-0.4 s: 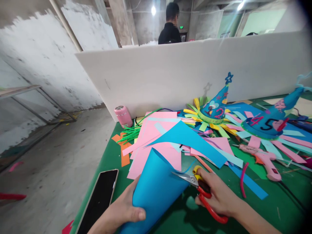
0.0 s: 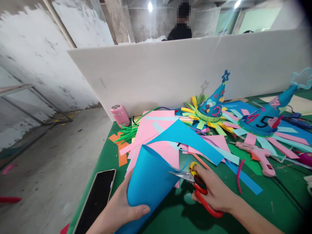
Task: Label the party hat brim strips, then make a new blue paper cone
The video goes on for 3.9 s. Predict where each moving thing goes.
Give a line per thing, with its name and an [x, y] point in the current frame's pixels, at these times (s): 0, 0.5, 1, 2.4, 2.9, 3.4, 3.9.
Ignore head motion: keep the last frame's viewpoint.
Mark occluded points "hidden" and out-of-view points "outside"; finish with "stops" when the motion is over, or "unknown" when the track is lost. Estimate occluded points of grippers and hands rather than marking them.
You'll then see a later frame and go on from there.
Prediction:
blue paper cone: [148, 183] [148, 184] [148, 182] [151, 176] stops

